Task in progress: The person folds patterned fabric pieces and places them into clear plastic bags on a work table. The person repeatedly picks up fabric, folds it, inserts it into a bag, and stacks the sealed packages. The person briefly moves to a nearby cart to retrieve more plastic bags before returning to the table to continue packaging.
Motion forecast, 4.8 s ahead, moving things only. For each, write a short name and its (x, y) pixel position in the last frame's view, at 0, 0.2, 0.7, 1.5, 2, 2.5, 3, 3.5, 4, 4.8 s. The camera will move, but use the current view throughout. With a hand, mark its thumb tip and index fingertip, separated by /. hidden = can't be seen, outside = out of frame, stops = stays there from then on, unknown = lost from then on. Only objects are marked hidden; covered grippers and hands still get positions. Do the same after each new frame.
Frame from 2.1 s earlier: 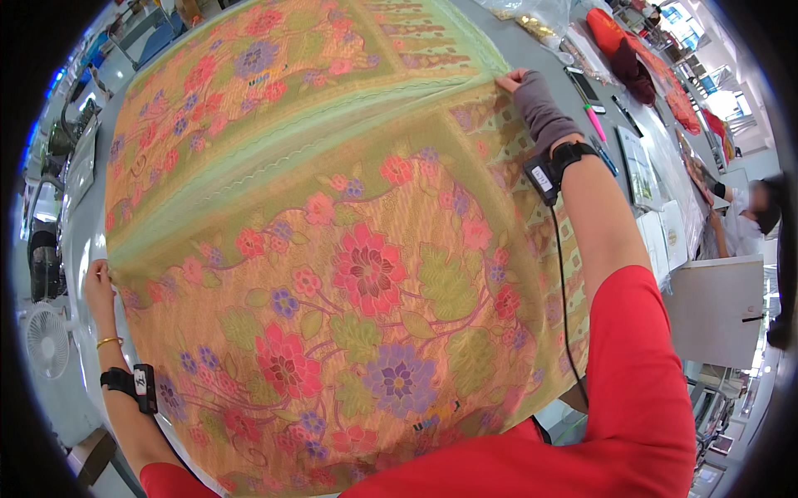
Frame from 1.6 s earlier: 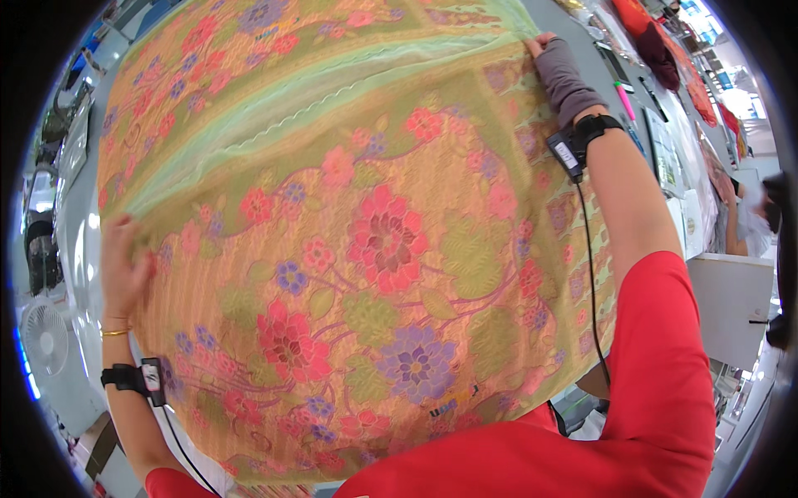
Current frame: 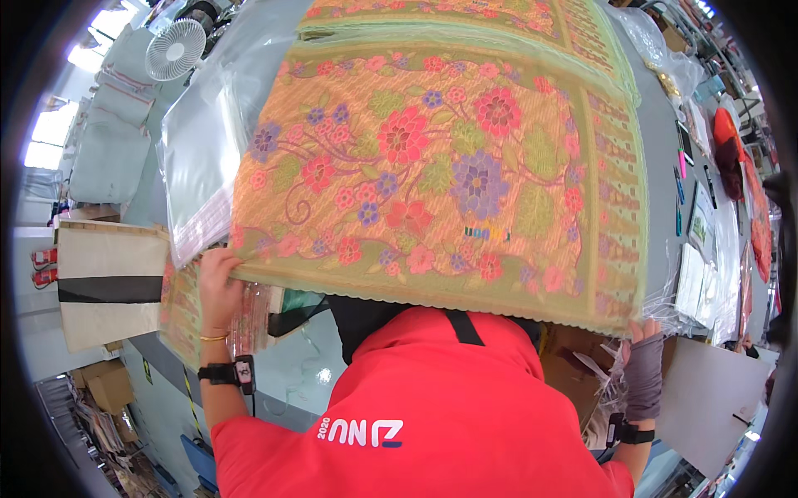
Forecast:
orange and green floral fabric: (424, 181) (428, 184) (450, 157) (487, 162) (497, 53) outside (535, 86) (477, 159) (446, 154) (380, 128)
left hand: (232, 273)/(234, 263) (194, 268)/(196, 261) (222, 99)/(225, 103) (171, 122)/(176, 124) (165, 0)/(175, 2) unknown
right hand: (634, 342)/(635, 328) (646, 330)/(648, 322) (648, 171)/(646, 180) (592, 336)/(591, 318) (721, 87)/(722, 83) unknown

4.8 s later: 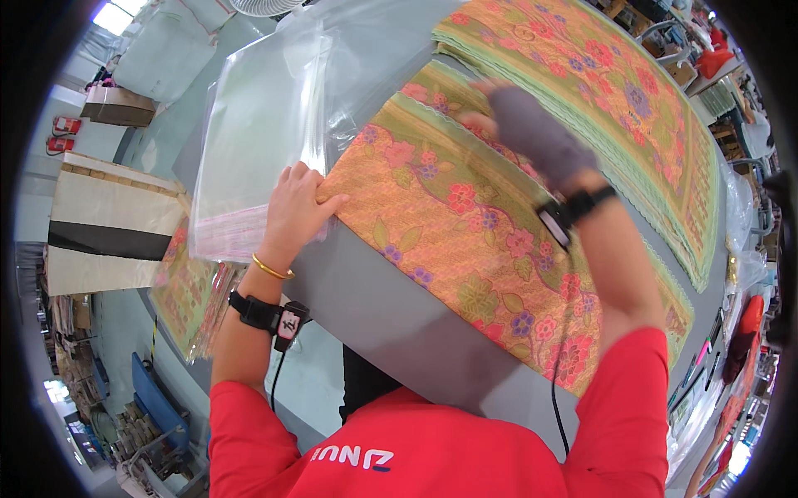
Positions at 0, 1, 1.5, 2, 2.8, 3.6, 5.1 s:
orange and green floral fabric: (480, 224) (522, 272) (527, 265) (495, 257) (462, 245) (512, 377) (515, 320)
left hand: (337, 194)/(315, 187) (500, 334)/(512, 333) (539, 378)/(541, 370) (380, 249)/(362, 240) (420, 356)/(421, 346) (434, 254)/(448, 248) (250, 193)/(249, 188)
right hand: (463, 120)/(470, 84) (603, 200)/(596, 191) (636, 229)/(634, 220) (480, 120)/(483, 99) (565, 250)/(559, 238) (622, 368)/(622, 357) (504, 316)/(491, 297)

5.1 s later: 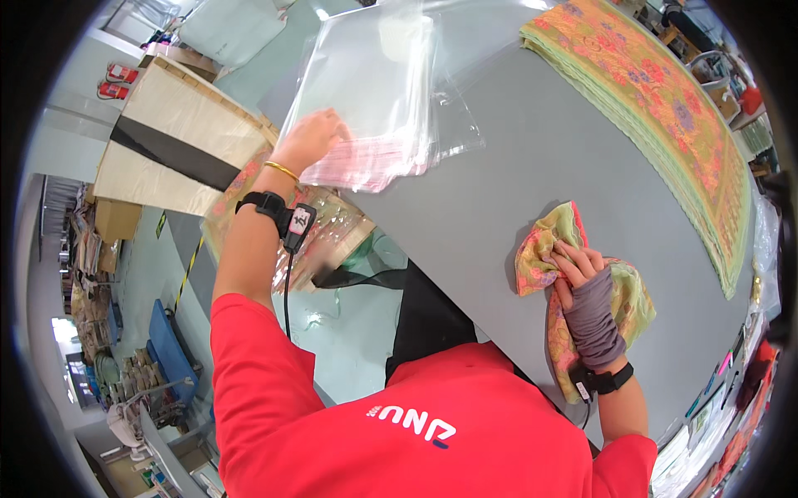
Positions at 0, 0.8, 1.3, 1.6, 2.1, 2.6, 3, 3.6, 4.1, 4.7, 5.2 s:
orange and green floral fabric: (574, 280) (611, 326) (593, 323) (587, 277) (549, 243) (531, 203) (531, 202) (534, 203) (537, 207) (539, 198) (539, 189)
clear plastic bag: (368, 100) (512, 183) (566, 214) (548, 213) (542, 223) (538, 225) (537, 219) (538, 223) (544, 229) (541, 222) (543, 223)
left hand: (341, 132)/(340, 128) (513, 219)/(509, 217) (585, 298)/(590, 288) (541, 370)/(573, 337) (530, 390)/(564, 379) (526, 386)/(560, 386) (526, 383)/(566, 392) (544, 156)/(561, 133) (551, 208)/(577, 179) (539, 265)/(569, 234) (538, 291)/(570, 252)
right hand: (563, 277)/(555, 255) (612, 307)/(616, 289) (561, 292)/(566, 269) (549, 252)/(564, 223) (521, 243)/(534, 206) (514, 157)/(531, 131) (511, 143)/(539, 114) (519, 160)/(539, 121) (550, 284)/(579, 235) (559, 318)/(597, 277) (529, 353)/(528, 349)

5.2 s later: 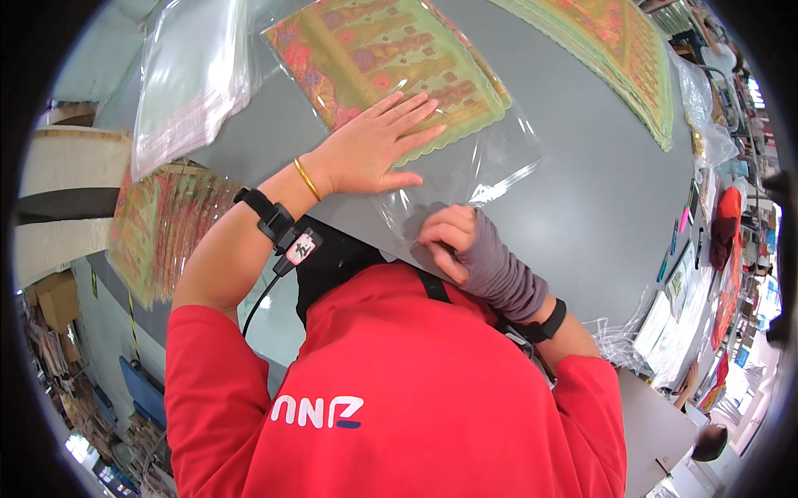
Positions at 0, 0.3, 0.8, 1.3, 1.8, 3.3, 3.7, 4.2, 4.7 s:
orange and green floral fabric: (387, 75) (384, 67) (382, 82) (378, 85) (375, 88) (151, 221) stops
clear plastic bag: (401, 106) (401, 96) (389, 104) (378, 89) (375, 88) (151, 221) stops
left hand: (419, 179)/(441, 126) (411, 184)/(437, 130) (345, 252)/(372, 194) (324, 187)/(316, 192) (316, 189)/(302, 160) (137, 266)/(129, 272) (111, 262)/(109, 262) (343, 352)/(326, 333) (422, 357)/(407, 350)
right hand: (433, 251)/(428, 246) (473, 258)/(471, 255) (567, 238)/(563, 214) (493, 158)/(496, 157) (430, 171)/(431, 122) (323, 127)/(329, 125) (520, 135)/(527, 138) (389, 179)/(358, 131) (258, 166)/(228, 171)

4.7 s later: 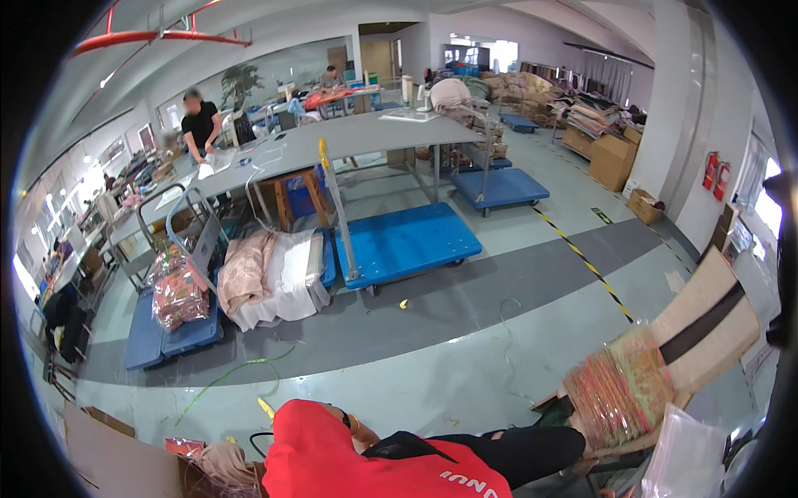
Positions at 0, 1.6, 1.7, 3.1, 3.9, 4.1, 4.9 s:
stack of long clear plastic bags: (214, 166) (214, 166) (214, 166) (214, 166) (214, 166) (184, 178) (187, 182)
left hand: (368, 458)/(381, 451) (388, 431)/(386, 424) (385, 428)/(381, 421) (192, 455)/(193, 457) (134, 374)/(137, 379) (123, 361)/(126, 369) (142, 323)/(146, 331)
right hand: (602, 482)/(616, 463) (549, 346)/(542, 340) (546, 342)/(538, 336) (245, 231)/(249, 234) (214, 198)/(218, 199) stops

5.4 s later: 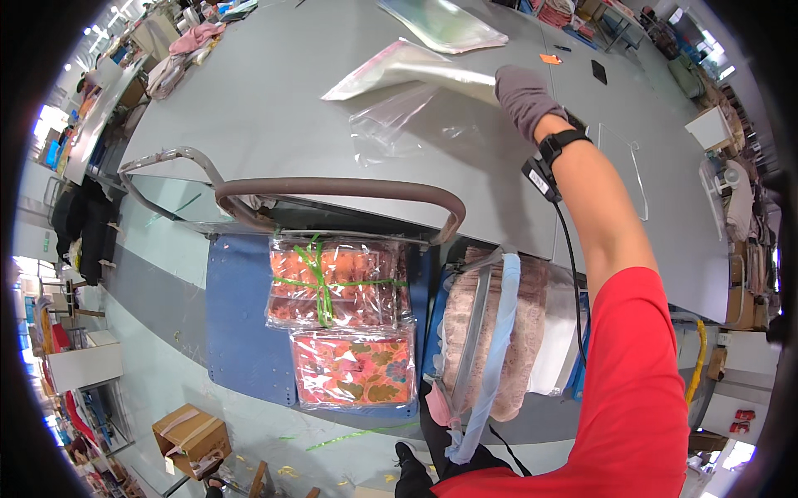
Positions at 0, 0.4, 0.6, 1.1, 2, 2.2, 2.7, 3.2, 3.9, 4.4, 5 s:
stack of long clear plastic bags: (430, 75) (434, 80) (417, 100) (436, 126) (436, 139) (453, 147) (489, 168) (487, 170) (490, 163) (486, 164) (493, 169)
single clear plastic bag: (399, 124) (399, 124) (399, 124) (400, 158) (286, 47) stops
left hand: outside outside/(358, 493) (356, 467)/(351, 453) (378, 204)/(377, 179) (349, 417)/(350, 409) (360, 395)/(363, 387) (469, 252)/(485, 239) (472, 212)/(471, 211) (479, 207)/(476, 210) (481, 222)/(477, 220) (486, 224)/(483, 217)
right hand: (502, 80)/(504, 81) (497, 75)/(499, 77) (476, 111)/(479, 114) (490, 144)/(500, 139) (484, 226)/(492, 212) (486, 219)/(491, 204) (484, 210)/(489, 203) (495, 212)/(493, 206) (492, 213)/(495, 208) (496, 204)/(495, 205) (494, 204)/(492, 201)

